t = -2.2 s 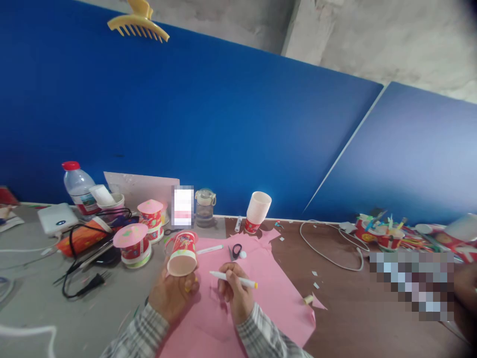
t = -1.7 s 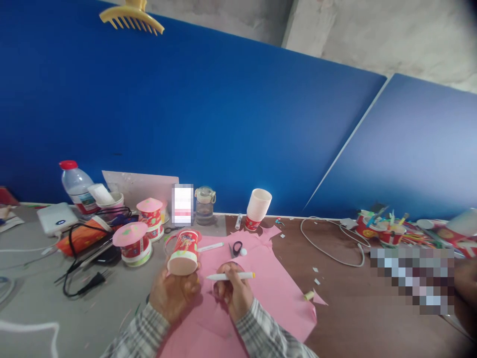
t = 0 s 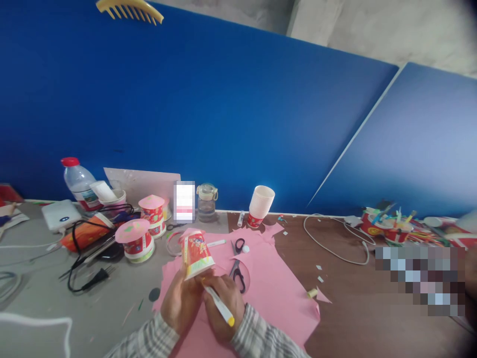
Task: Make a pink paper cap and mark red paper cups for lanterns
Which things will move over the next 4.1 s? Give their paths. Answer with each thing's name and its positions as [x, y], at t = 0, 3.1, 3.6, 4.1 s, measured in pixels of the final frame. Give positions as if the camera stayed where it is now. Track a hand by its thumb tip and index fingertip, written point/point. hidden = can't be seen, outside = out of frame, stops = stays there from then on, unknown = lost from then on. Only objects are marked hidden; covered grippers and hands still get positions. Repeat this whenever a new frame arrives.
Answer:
red paper cup with pink cap: [196, 254] [181, 247] stops
left hand: [182, 263]/[203, 262] [169, 250]/[187, 259] [171, 253]/[190, 254] [169, 255]/[189, 257]

